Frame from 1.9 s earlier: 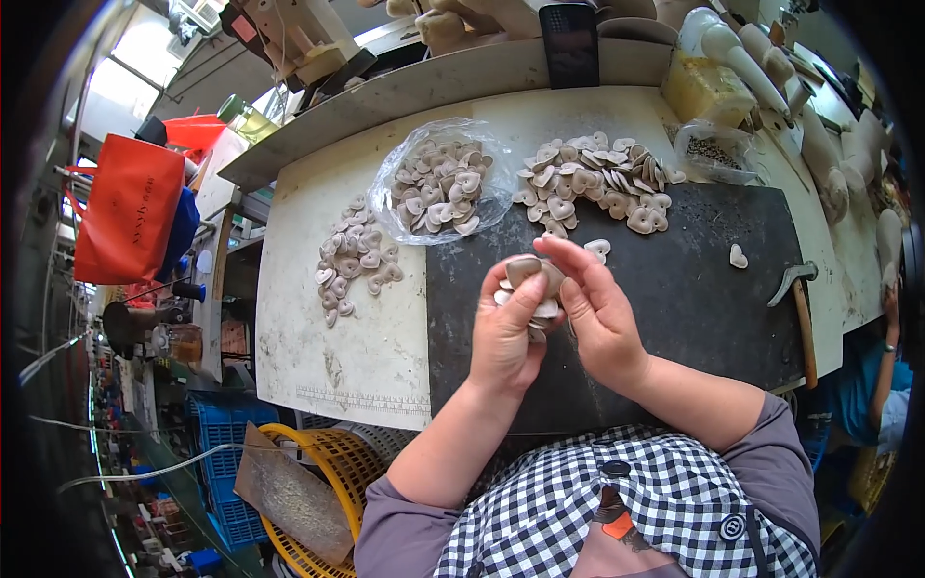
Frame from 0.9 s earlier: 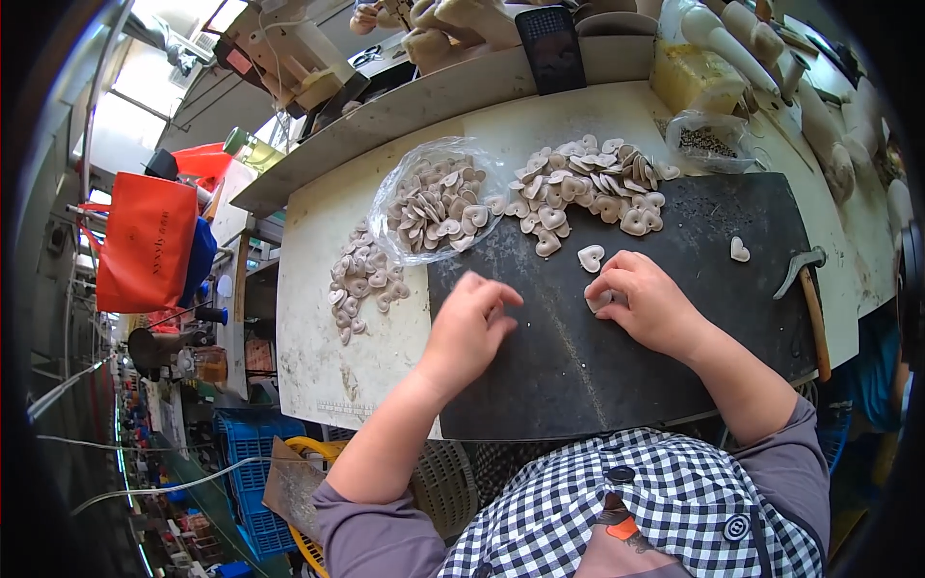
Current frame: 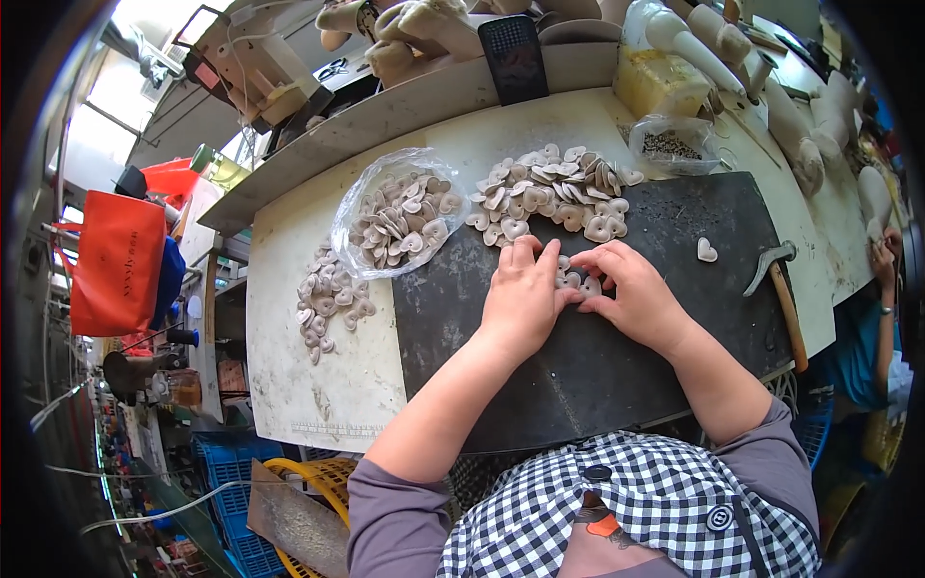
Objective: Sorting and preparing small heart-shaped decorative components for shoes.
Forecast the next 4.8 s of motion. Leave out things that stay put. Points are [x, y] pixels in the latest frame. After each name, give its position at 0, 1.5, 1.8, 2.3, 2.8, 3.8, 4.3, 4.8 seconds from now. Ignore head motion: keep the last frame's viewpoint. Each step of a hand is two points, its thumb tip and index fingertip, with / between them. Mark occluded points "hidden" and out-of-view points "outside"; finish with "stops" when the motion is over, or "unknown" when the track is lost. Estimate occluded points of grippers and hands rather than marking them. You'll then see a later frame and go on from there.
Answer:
handful of beige hearts: [575, 280] [538, 304] [520, 303] [531, 304] [525, 301] [495, 311] [482, 310] [496, 309]
left hand: [569, 287]/[557, 250] [576, 305]/[562, 288] [532, 286]/[528, 281] [567, 295]/[553, 279] [545, 296]/[541, 275] [508, 294]/[507, 274] [490, 284]/[491, 265] [527, 304]/[514, 286]
right hand: [585, 310]/[580, 265] [591, 280]/[598, 270] [582, 239]/[592, 224] [603, 258]/[602, 245] [557, 309]/[556, 275] [519, 281]/[521, 267] [551, 273]/[544, 255] [540, 310]/[522, 286]

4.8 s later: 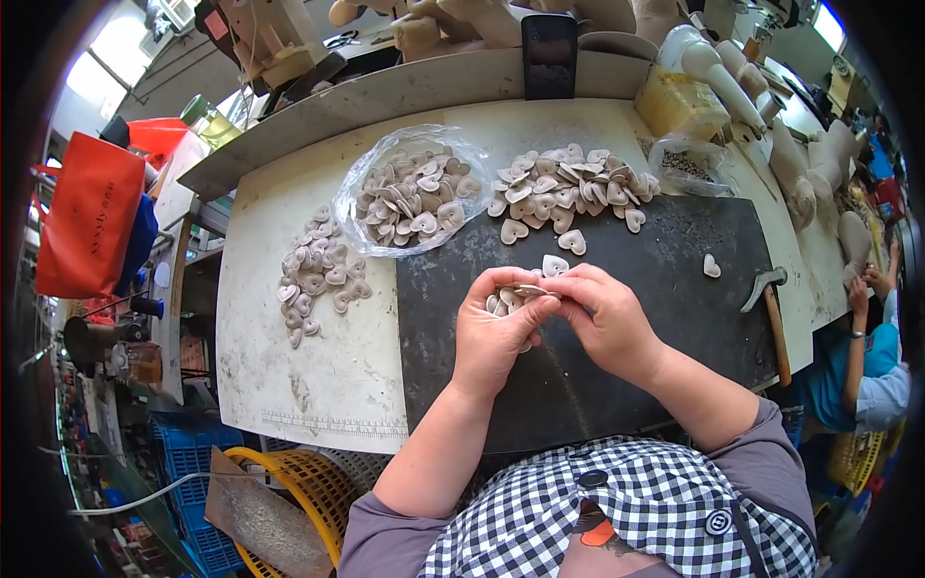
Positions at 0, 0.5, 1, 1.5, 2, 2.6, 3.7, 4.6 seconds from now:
clear plastic bag of hearts: [413, 192] [413, 192] [413, 192] [413, 192] [413, 192] [413, 192] [413, 192] [396, 158]
handful of beige hearts: [513, 301] [490, 299] [497, 303] [522, 299] [529, 301] [472, 267] [478, 286] [420, 157]
left hand: [549, 298]/[534, 278] [520, 282]/[508, 266] [525, 284]/[511, 282] [528, 307]/[517, 286] [563, 314]/[549, 275] [496, 260]/[485, 239] [492, 270]/[483, 253] [439, 165]/[408, 137]
right hand: [558, 305]/[544, 279] [561, 274]/[559, 256] [565, 253]/[560, 236] [569, 245]/[567, 225] [556, 282]/[555, 268] [550, 227]/[544, 203] [548, 210]/[544, 196] [475, 137]/[463, 116]

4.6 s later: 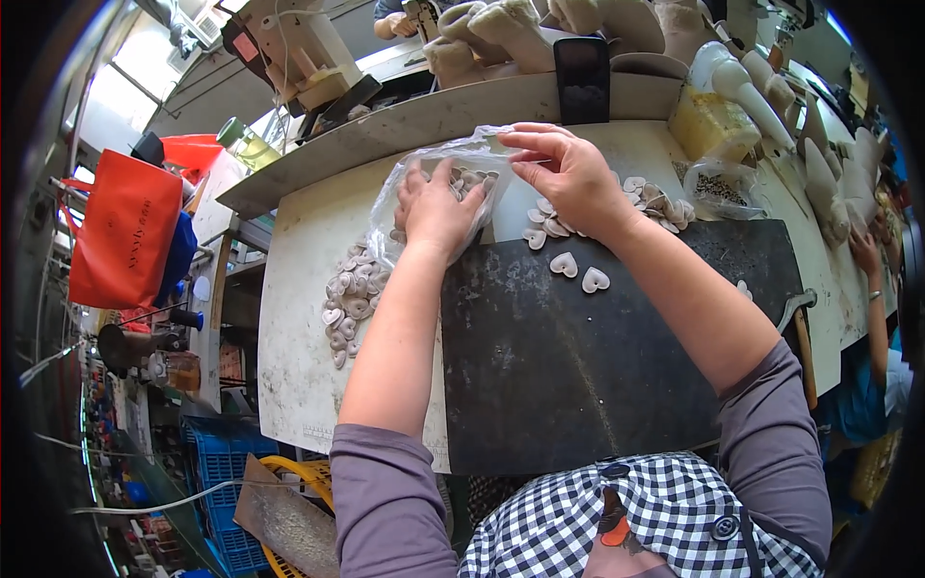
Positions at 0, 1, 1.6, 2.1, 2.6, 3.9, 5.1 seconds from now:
handful of beige hearts: hidden [593, 294] [511, 303] [527, 297] [522, 300] [568, 324] [568, 320]
beige heart piece: [564, 264] [564, 264] [564, 264] [575, 282] hidden hidden hidden
left hand: [482, 193]/[450, 165] [588, 304]/[589, 277] [484, 273]/[511, 269] [558, 278]/[544, 266] [548, 272]/[537, 281] [569, 293]/[579, 280] [603, 320]/[588, 298]
right hand: [518, 170]/[505, 149] [616, 303]/[614, 291] [573, 284]/[573, 273] [573, 285]/[576, 276] [546, 203]/[535, 185] [624, 270]/[620, 253] [605, 322]/[608, 300]

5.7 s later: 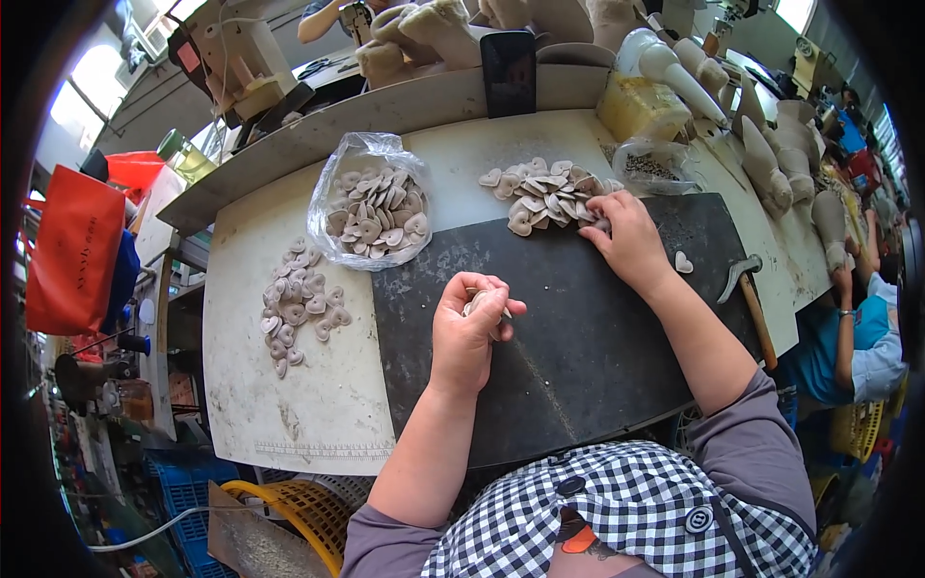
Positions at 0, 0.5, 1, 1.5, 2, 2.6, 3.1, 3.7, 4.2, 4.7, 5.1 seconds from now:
handful of beige hearts: [483, 306] [504, 303] [503, 300] [523, 312] [518, 301] [509, 310] [501, 300] [521, 309] [494, 301] [497, 309] [479, 294]
small stack of beige hearts: [597, 221] [559, 279] [558, 287] [548, 285] hidden hidden hidden hidden hidden hidden hidden
small stack of beige hearts: hidden hidden hidden hidden hidden hidden [548, 213] [555, 262] [545, 261] [537, 270] [493, 268]
left hand: [501, 290]/[489, 287] [541, 304]/[527, 276] [527, 295]/[514, 286] [561, 320]/[543, 274] [551, 306]/[530, 282] [540, 303]/[517, 291] [523, 289]/[503, 284] [552, 309]/[525, 261] [501, 285]/[496, 270] [516, 294]/[509, 270] [504, 291]/[492, 260]
right hand: [590, 228]/[593, 206] [572, 273]/[555, 264] [565, 279]/[555, 269] [552, 286]/[546, 280] [543, 289]/[538, 277] [571, 256]/[569, 241] [547, 228]/[549, 209] [577, 264]/[568, 249] [561, 260]/[563, 255] [546, 280]/[556, 268] [538, 295]/[531, 266]

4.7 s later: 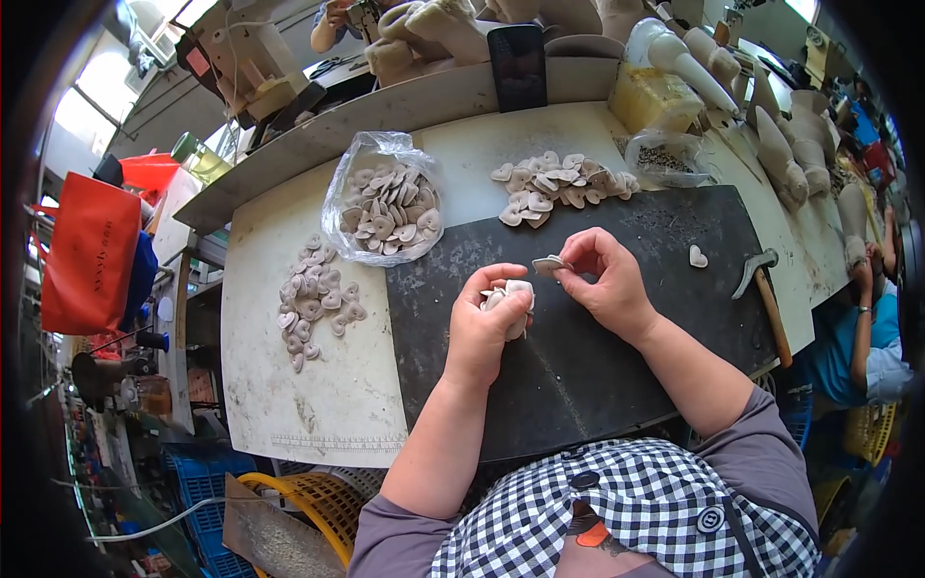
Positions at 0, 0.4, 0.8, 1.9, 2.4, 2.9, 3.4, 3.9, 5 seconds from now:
clear plastic bag of hearts: [384, 201] [384, 201] [384, 201] [369, 176] [411, 163] [369, 206] [386, 208] stops
handful of beige hearts: [509, 305] [490, 291] [409, 185] hidden hidden hidden hidden hidden hidden
small stack of beige hearts: [549, 266] [505, 265] hidden hidden hidden hidden hidden hidden hidden
left hand: [528, 291]/[521, 266] [515, 287]/[504, 257] [438, 192]/[396, 165] [298, 174]/[294, 173] [311, 147]/[315, 154] [294, 239]/[298, 247] [348, 298]/[323, 279] [526, 268]/[507, 223] [545, 254]/[542, 248]
right hand: [559, 276]/[569, 264] [550, 291]/[542, 262] [563, 255]/[556, 237] [436, 112]/[438, 113] [460, 78]/[458, 94] [405, 144]/[361, 123] [522, 216]/[507, 183] [594, 269]/[587, 236] [593, 258]/[588, 241]

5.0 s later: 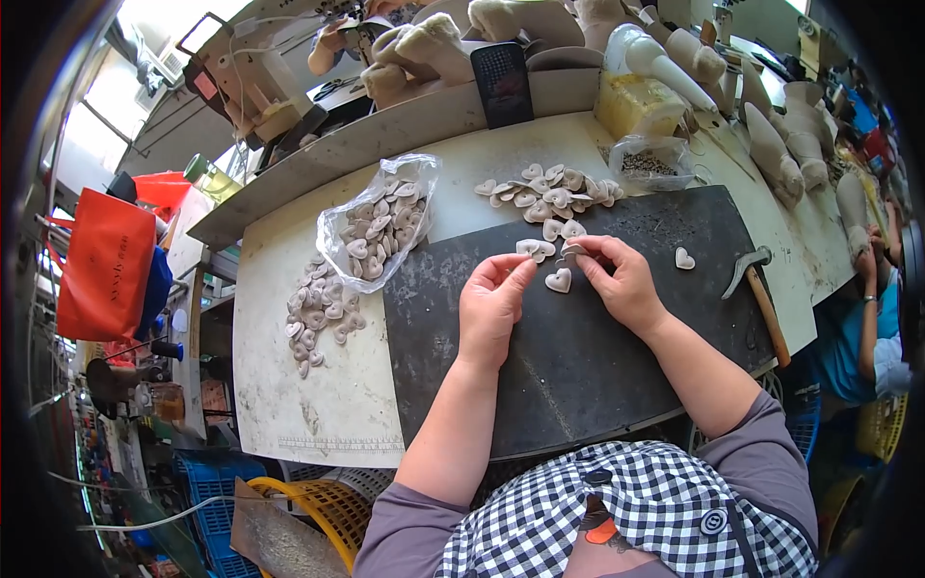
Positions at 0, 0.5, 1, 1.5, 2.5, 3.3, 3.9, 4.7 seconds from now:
handful of beige hearts: hidden [505, 279] [505, 299] [507, 289] [512, 287] [477, 282] [497, 281] [523, 289]
left hand: [526, 263]/[524, 257] [510, 263]/[501, 267] [502, 256]/[508, 266] [536, 271]/[527, 267] [541, 275]/[530, 253] [494, 263]/[475, 254] [509, 259]/[498, 260] [556, 282]/[539, 271]
right hand: [576, 265]/[571, 248] [587, 243]/[584, 218] [578, 255]/[575, 239] [577, 249]/[578, 235] [569, 294]/[571, 270] [550, 265]/[525, 250] [557, 223]/[538, 203] [548, 296]/[536, 257]

